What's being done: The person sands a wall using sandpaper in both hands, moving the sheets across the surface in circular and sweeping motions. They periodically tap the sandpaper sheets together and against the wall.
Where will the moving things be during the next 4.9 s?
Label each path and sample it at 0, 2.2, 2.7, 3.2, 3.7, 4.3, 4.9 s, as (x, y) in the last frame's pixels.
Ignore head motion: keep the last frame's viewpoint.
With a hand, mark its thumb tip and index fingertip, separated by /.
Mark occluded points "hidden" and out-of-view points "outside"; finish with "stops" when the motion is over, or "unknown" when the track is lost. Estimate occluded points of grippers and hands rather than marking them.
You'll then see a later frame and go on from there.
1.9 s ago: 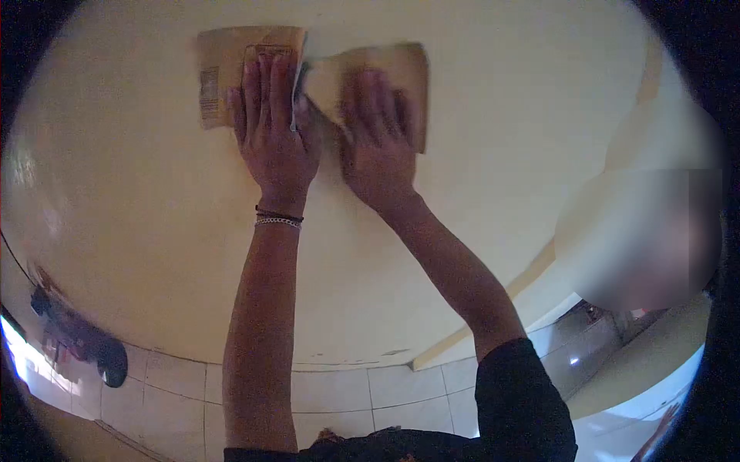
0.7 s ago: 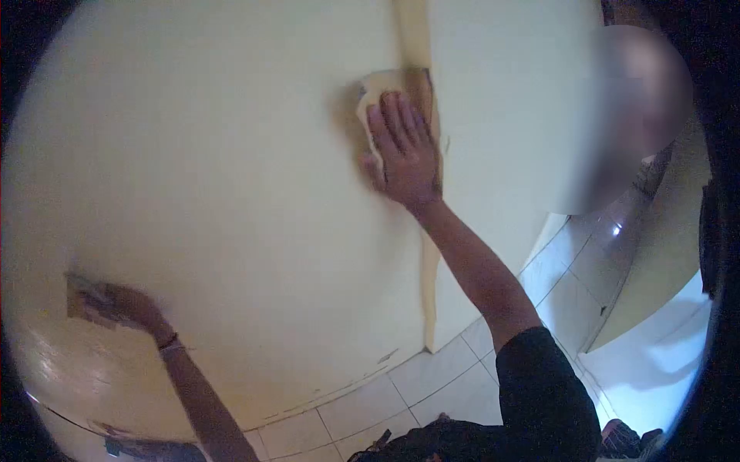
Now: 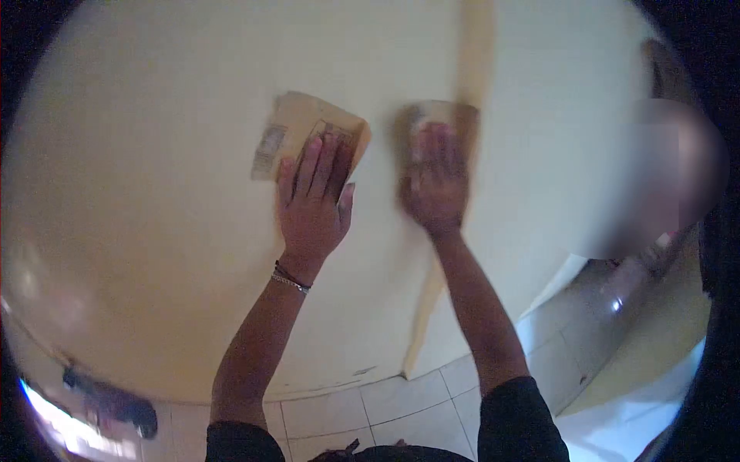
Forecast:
brown-backed sandpaper sheet with barcode: (310, 142) (67, 253) (369, 148) (239, 170) (77, 263) stops
brown-backed sandpaper sheet with torn edge: (442, 139) (442, 143) (440, 151) (438, 159) (425, 162) (100, 253) (137, 209)
left hand: (349, 186)/(330, 144) (88, 249)/(73, 241) (391, 177)/(381, 142) (272, 205)/(261, 171) (93, 264)/(76, 259) stops
right hand: (409, 169)/(421, 133) (422, 173)/(430, 137) (419, 181)/(428, 150) (418, 185)/(421, 154) (405, 181)/(414, 151) (106, 274)/(92, 257) (152, 230)/(130, 212)

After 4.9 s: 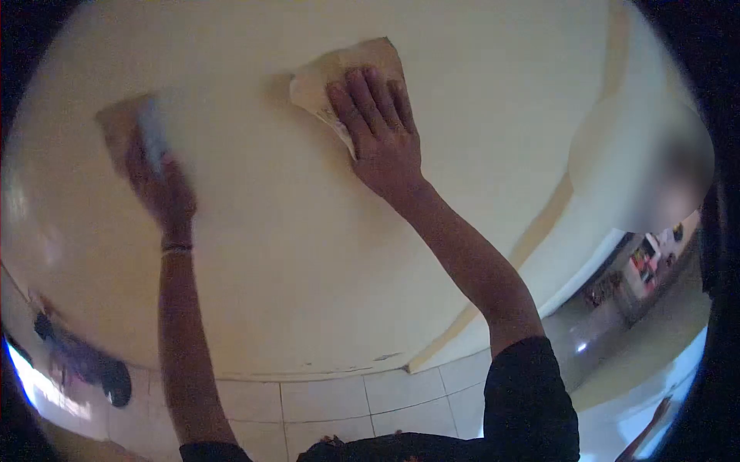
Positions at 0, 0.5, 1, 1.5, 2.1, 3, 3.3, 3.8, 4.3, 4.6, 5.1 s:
brown-backed sandpaper sheet with barcode: (132, 135) (165, 105) (515, 128) (442, 71) (146, 90) (141, 83) (167, 68) (311, 69) (528, 112) (359, 55) (126, 116)
brown-backed sandpaper sheet with torn edge: (353, 90) (569, 167) (569, 161) (571, 158) (547, 126) (410, 87) (583, 151) (573, 151) (573, 149) (574, 152) (557, 151)
left hand: (167, 150)/(139, 131) (244, 107)/(213, 84) (518, 158)/(527, 134) (449, 117)/(465, 90) (195, 108)/(188, 71) (191, 102)/(164, 76) (200, 89)/(173, 64) (342, 95)/(326, 62) (537, 152)/(548, 127) (386, 104)/(399, 68) (167, 129)/(151, 100)
right hand: (351, 126)/(344, 86) (549, 174)/(568, 156) (546, 176)/(566, 155) (550, 173)/(562, 153) (521, 136)/(539, 115) (395, 138)/(384, 96) (553, 158)/(565, 137) (556, 163)/(573, 144) (551, 164)/(566, 144) (557, 162)/(568, 144) (529, 146)/(548, 136)

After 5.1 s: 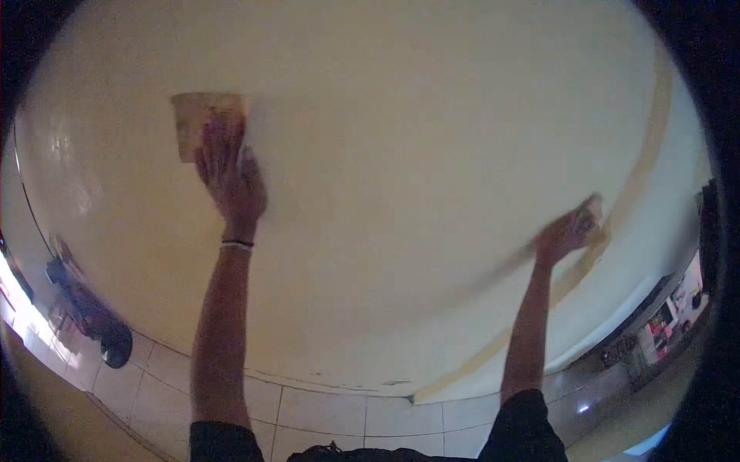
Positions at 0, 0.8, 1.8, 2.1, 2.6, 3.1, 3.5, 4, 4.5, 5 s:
brown-backed sandpaper sheet with barcode: (210, 128) (225, 135) (556, 209) (572, 216) (213, 166) (206, 164) (201, 163) (175, 165) (492, 240) (523, 249)
brown-backed sandpaper sheet with torn edge: (587, 222) (453, 150) (601, 235) (605, 232) (608, 231) (429, 180) (365, 200) (597, 256) stops
left hand: (250, 151)/(237, 119) (263, 158)/(233, 128) (557, 234)/(562, 214) (574, 247)/(579, 227) (257, 190)/(235, 168) (244, 190)/(213, 160) (237, 187)/(204, 174) (206, 196)/(222, 209) (503, 255)/(498, 240) (528, 275)/(535, 253)
right hand: (564, 213)/(582, 206) (436, 188)/(443, 157) (584, 244)/(600, 228) (587, 242)/(600, 228) (593, 237)/(608, 224) (391, 206)/(421, 177) (361, 246)/(372, 205) (579, 263)/(593, 253) (574, 264)/(586, 254) (571, 266)/(590, 256)

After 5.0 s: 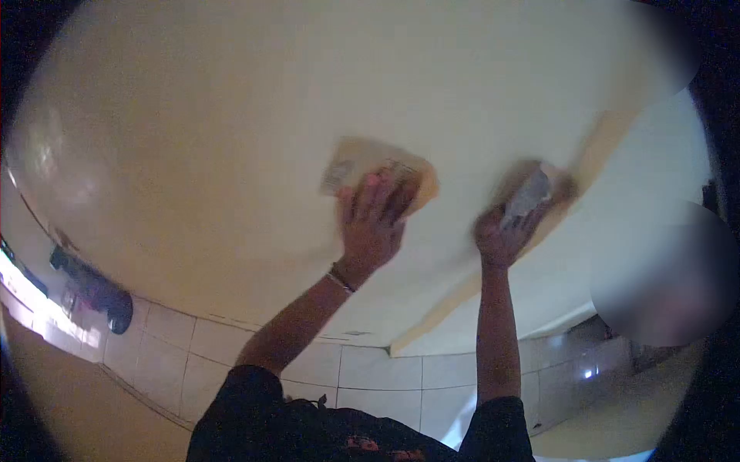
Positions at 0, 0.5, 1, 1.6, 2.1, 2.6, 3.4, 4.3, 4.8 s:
brown-backed sandpaper sheet with barcode: (379, 177) (116, 168) (127, 163) (126, 168) (151, 191) (419, 240) (182, 198) (186, 193) (251, 219)
brown-backed sandpaper sheet with torn edge: (536, 199) (533, 205) (276, 172) (311, 192) (515, 226) (511, 227) (535, 228) (277, 228) (518, 249)
left hand: (396, 215)/(399, 183) (140, 177)/(120, 168) (139, 185)/(124, 163) (155, 179)/(129, 176) (191, 193)/(167, 185) (446, 256)/(436, 235) (211, 215)/(187, 205) (228, 218)/(213, 207) unknown
right hand: (496, 208)/(532, 196) (504, 211)/(538, 204) (246, 196)/(253, 174) (323, 228)/(320, 201) (479, 239)/(503, 221) (473, 241)/(494, 222) (507, 237)/(534, 231) (274, 251)/(273, 225) (496, 255)/(515, 244)

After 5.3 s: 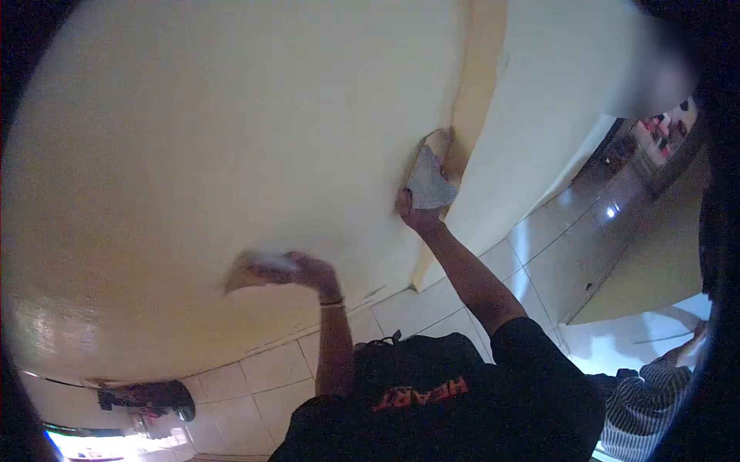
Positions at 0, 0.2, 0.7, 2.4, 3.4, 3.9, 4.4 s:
brown-backed sandpaper sheet with barcode: (259, 270) (318, 246) (171, 304) (205, 309) (194, 307) (137, 325) (115, 326)
brown-backed sandpaper sheet with torn edge: (431, 171) (438, 170) (449, 165) (430, 193) (329, 233) (354, 196) (419, 164)
left hand: (295, 256)/(273, 258) (354, 243)/(325, 236) (198, 299)/(174, 304) (236, 302)/(219, 299) (213, 303)/(188, 302) (153, 322)/(142, 323) (135, 317)/(126, 322)
right hand: (399, 190)/(420, 159) (401, 189)/(425, 154) (416, 186)/(444, 167) (399, 214)/(409, 200) (321, 250)/(338, 223) (318, 231)/(338, 214) (371, 204)/(381, 192)

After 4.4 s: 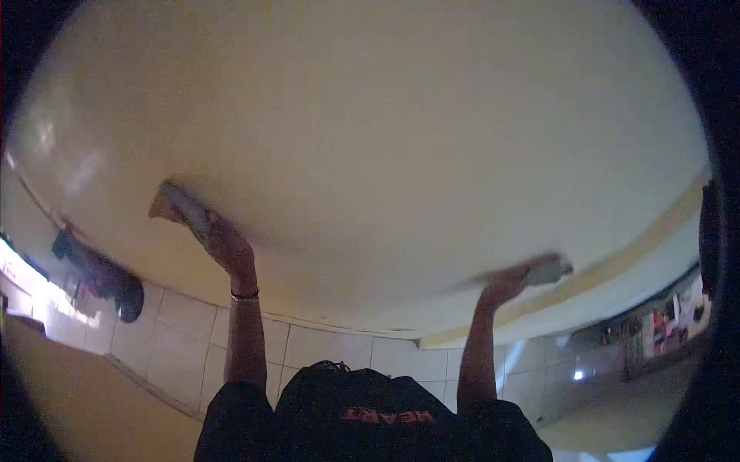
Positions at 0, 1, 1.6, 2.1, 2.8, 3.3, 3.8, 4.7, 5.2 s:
brown-backed sandpaper sheet with barcode: (179, 206) (344, 249) (357, 256) (291, 239) (352, 261) (332, 248) (202, 211) (283, 255) (192, 227)
brown-backed sandpaper sheet with torn edge: (545, 270) (525, 285) (434, 284) (413, 264) (406, 287) (507, 271) (567, 281) (383, 277) (537, 277)
left hand: (221, 218)/(196, 212) (369, 271)/(359, 250) (370, 282)/(373, 256) (329, 262)/(289, 233) (377, 273)/(342, 251) (365, 267)/(349, 252) (249, 239)/(239, 223) (307, 271)/(292, 255) (240, 241)/(224, 227)
right hand: (495, 274)/(504, 269) (506, 288)/(528, 281) (424, 301)/(439, 276) (385, 278)/(413, 257) (403, 305)/(414, 274) (491, 284)/(511, 270) (546, 287)/(559, 277) (384, 295)/(398, 270) (505, 280)/(510, 273)

